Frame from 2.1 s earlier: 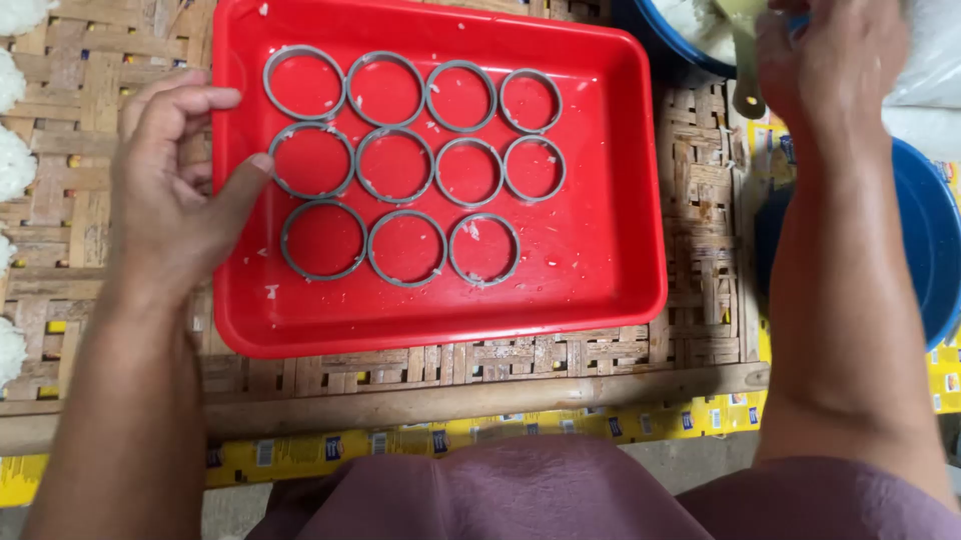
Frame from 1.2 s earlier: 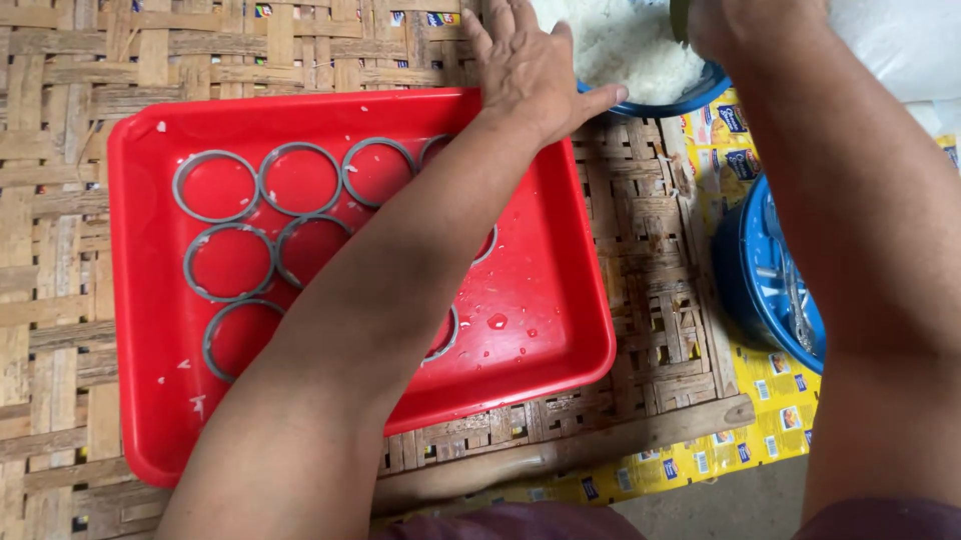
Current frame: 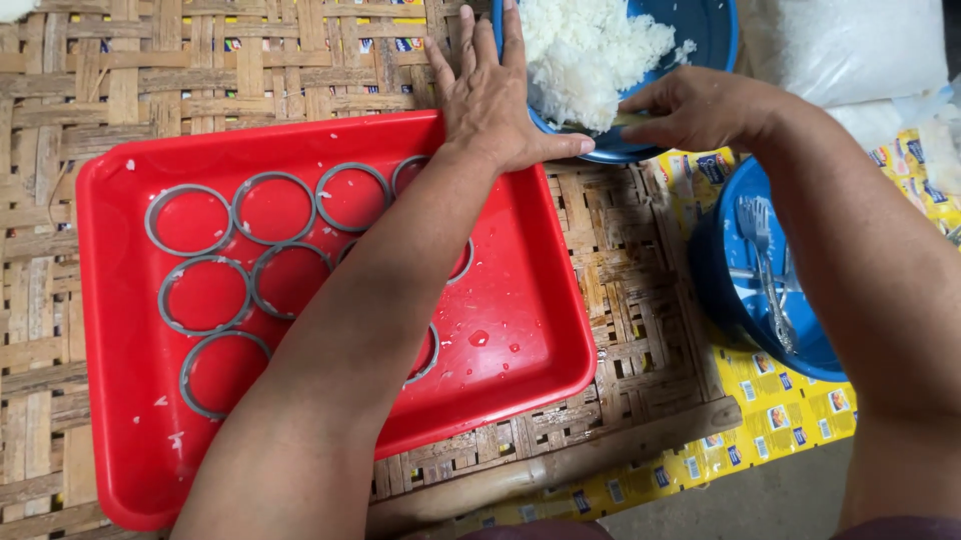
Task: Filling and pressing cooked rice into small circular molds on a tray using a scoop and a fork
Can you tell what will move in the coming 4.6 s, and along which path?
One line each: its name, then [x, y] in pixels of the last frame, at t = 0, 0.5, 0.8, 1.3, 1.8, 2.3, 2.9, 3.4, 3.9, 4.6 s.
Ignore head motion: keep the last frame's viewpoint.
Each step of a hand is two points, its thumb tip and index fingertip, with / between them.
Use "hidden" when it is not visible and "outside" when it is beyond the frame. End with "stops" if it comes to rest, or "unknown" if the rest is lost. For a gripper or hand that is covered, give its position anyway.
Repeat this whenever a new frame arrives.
green plastic rice scoop: [631, 120] [616, 38] outside [636, 30] [591, 8] outside [626, 24] [619, 53] [630, 97] [586, 76]
left hand: [585, 146]/[501, 2] [589, 139]/[497, 4] [596, 129]/[495, 5] [594, 127]/[488, 4] [591, 128]/[476, 0] [594, 125]/outside [599, 125]/outside [600, 124]/outside [601, 130]/[484, 1] [595, 131]/[485, 2]
right hand: [634, 141]/[622, 120] [647, 52]/[619, 79] outside/[701, 48] [679, 48]/[668, 41] [636, 32]/[618, 15] outside/[667, 5] unknown

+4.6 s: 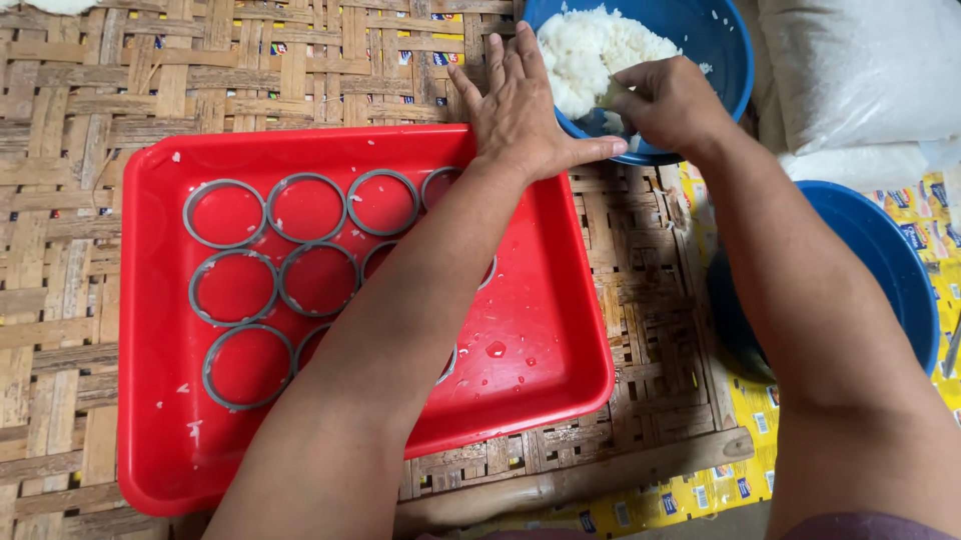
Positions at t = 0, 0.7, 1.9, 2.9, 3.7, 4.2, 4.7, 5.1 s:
green plastic rice scoop: [613, 99] [648, 70] [470, 197] [305, 390] [323, 388] [319, 391] [301, 381] [300, 383]
large mound of cooked rice: [583, 63] outside [525, 125] [333, 312] [348, 311] [344, 313] [315, 301] [316, 304]
small clump of cooked rice: hidden hidden hidden hidden hidden [369, 351] [392, 335] [387, 351]
left hand: [620, 151]/[519, 26] [644, 81]/[607, 74] [460, 294]/[490, 251] [287, 492]/[316, 361] [303, 491]/[333, 370] [292, 495]/[332, 371] [279, 492]/[313, 362] [281, 491]/[312, 363]
right hand: [621, 103]/[616, 87] [658, 54]/[633, 39] [502, 153]/[553, 74] [388, 348]/[380, 247] [421, 258]/[426, 247] [449, 242]/[437, 241] [512, 297]/[468, 233] [471, 314]/[454, 279]

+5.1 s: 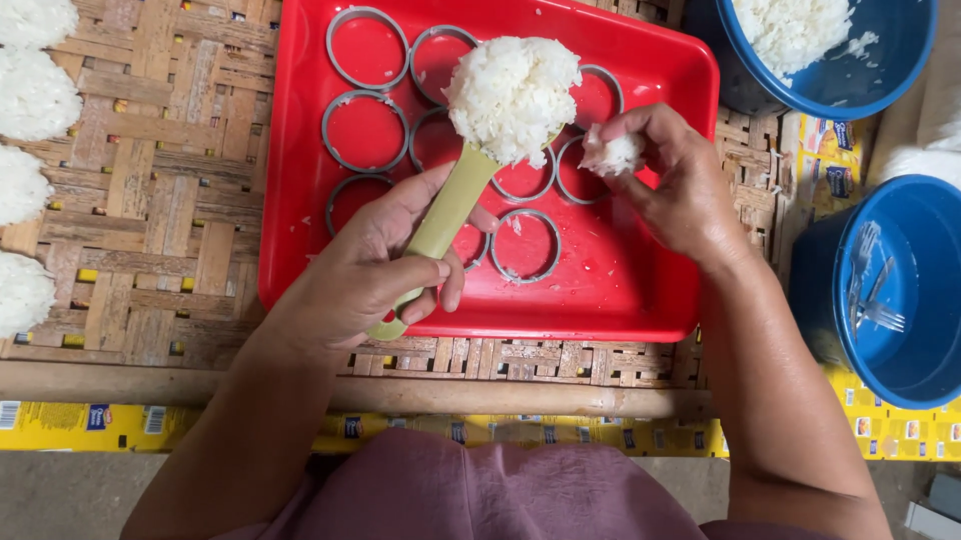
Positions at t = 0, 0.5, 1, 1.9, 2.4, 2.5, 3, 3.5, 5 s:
large mound of cooked rice: [514, 98] [516, 103] [518, 108] stops
small clump of cooked rice: [613, 152] [590, 170] stops
small clump of cooked rice: hidden hidden hidden hidden hidden hidden hidden [574, 119] [596, 164]
left hand: [431, 278]/[474, 167] [434, 282]/[480, 174] [437, 285]/[480, 178] [437, 283]/[480, 178] [436, 284]/[477, 177] [438, 284]/[478, 178] [445, 287]/[482, 181] stops
right hand: [605, 180]/[610, 133] [616, 175]/[603, 147] [622, 144]/[618, 148] [617, 146]/[609, 134] [616, 186]/[608, 173] [614, 175]/[614, 165] [529, 194]/[598, 36] [542, 166]/[562, 102] [632, 120]/[593, 122]

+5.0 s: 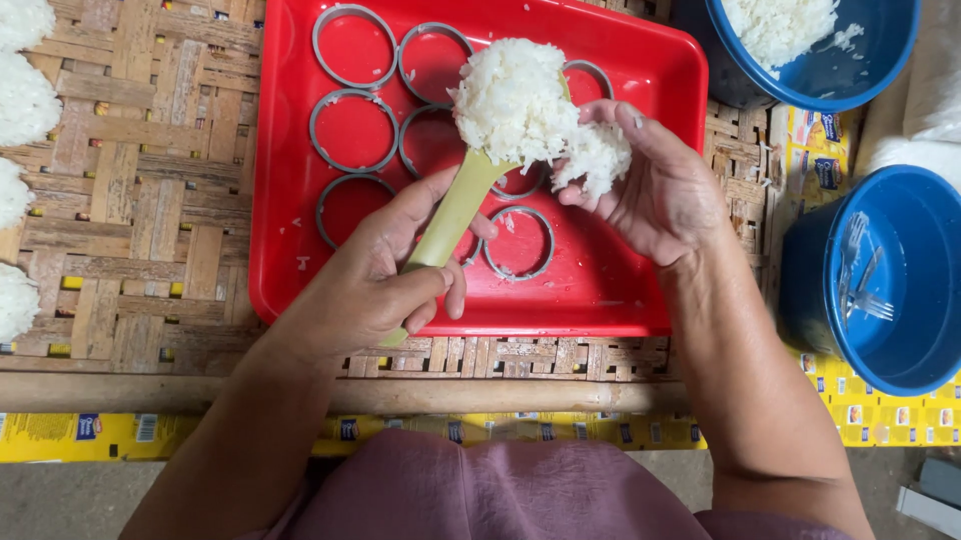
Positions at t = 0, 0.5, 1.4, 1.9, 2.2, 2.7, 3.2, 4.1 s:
large mound of cooked rice: [514, 102] [515, 97] [510, 98] [512, 96] [513, 95] [511, 97] [502, 103] [528, 119]
small clump of cooked rice: [593, 156] [662, 92] [600, 84] [589, 89] stops
right hand: [630, 111]/[590, 112] [676, 131]/[675, 45] [623, 78]/[618, 67] [671, 102]/[618, 67] [632, 125]/[602, 107] [634, 114]/[605, 89] [469, 172]/[485, 12] [571, 55]/[584, 3]

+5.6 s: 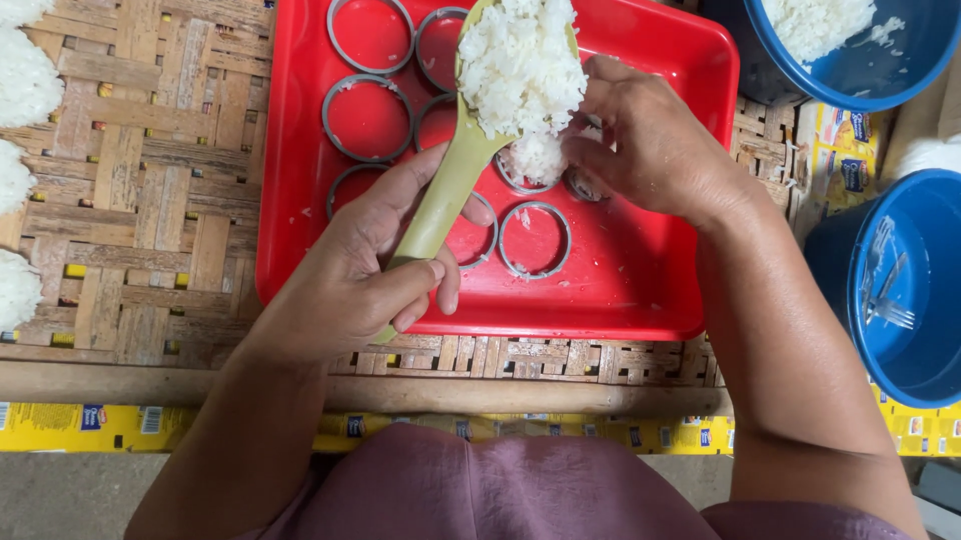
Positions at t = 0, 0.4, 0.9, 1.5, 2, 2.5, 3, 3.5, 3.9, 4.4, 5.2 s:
green plastic rice scoop: [468, 156] [467, 157] [469, 156] [470, 158] [465, 148] [468, 155] [460, 142] [462, 140] [461, 139] [419, 121] [417, 123]
large mound of cooked rice: [520, 66] [518, 68] [520, 68] [515, 59] [510, 53] [506, 67] [500, 52] [502, 47] [490, 46] [448, 23] [447, 23]
small clump of cooked rice: hidden hidden hidden hidden hidden hidden hidden [552, 78] [577, 69] [580, 46] [530, 74]
left hand: [432, 276]/[469, 150] [428, 275]/[469, 149] [431, 276]/[469, 147] [452, 274]/[459, 155] [438, 273]/[459, 150] [434, 279]/[461, 152] [439, 271]/[447, 139] [447, 270]/[451, 140] [433, 277]/[450, 144] [407, 262]/[420, 124] [408, 258]/[418, 124]
right hand: [581, 153]/[557, 122] [582, 141]/[570, 133] [581, 168]/[549, 157] [480, 126]/[578, 40] [527, 105]/[555, 39] [508, 133]/[539, 51] [549, 59]/[554, 41] [495, 120]/[567, 44] [542, 88]/[552, 47] [593, 61]/[574, 18] [558, 56]/[544, 47]

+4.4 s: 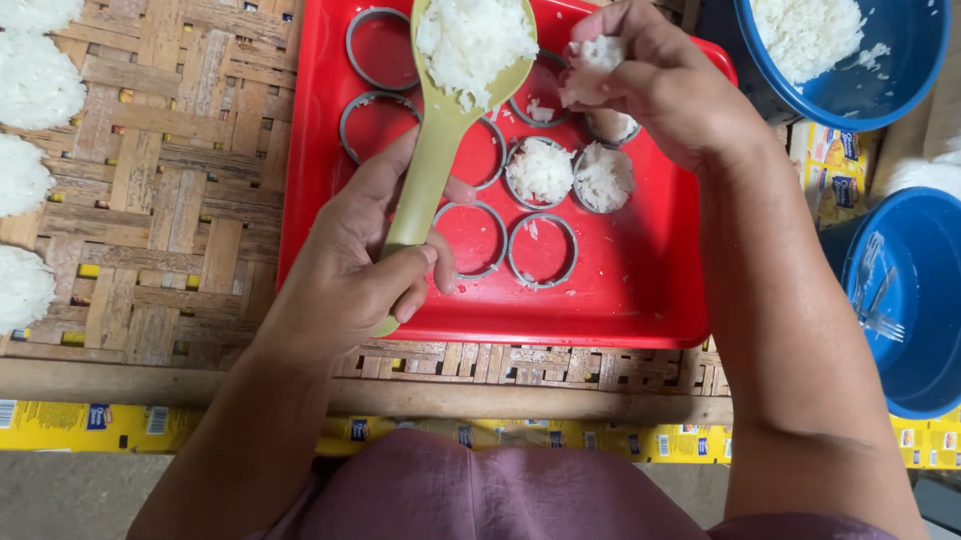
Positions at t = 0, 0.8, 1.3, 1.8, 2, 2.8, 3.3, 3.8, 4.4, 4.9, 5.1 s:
green plastic rice scoop: [441, 132] [439, 134] [443, 136] [470, 154] [478, 156] [479, 154] [479, 153] [459, 134] [391, 108] [388, 114] [383, 110]
large mound of cooked rice: [473, 42] [472, 42] [475, 47] [501, 63] [515, 51] [559, 40] [531, 63] [528, 29] [442, 8] [438, 12] [429, 10]
small clump of cooked rice: [595, 66] [544, 90] [545, 98] [545, 98] [545, 98] [545, 98] [545, 98] [545, 98] hidden hidden hidden
small clump of cooked rice: hidden hidden hidden hidden hidden hidden [606, 25] [603, 35] [501, 60] [477, 91] [476, 85]
left hand: [425, 267]/[442, 135] [426, 263]/[440, 136] [429, 259]/[440, 133] [447, 278]/[457, 157] [444, 284]/[462, 163] [442, 283]/[466, 157] [447, 284]/[469, 158] [421, 280]/[447, 141] [371, 254]/[388, 105] stops
right hand: [604, 80]/[586, 39] [569, 74]/[556, 66] [598, 92]/[576, 80] [479, 105]/[493, 10] [507, 88]/[504, 12] [520, 83]/outside [553, 24]/[555, 18] [604, 21]/outside [499, 89]/[494, 33] [502, 72]/[493, 57] [522, 71]/[501, 57]

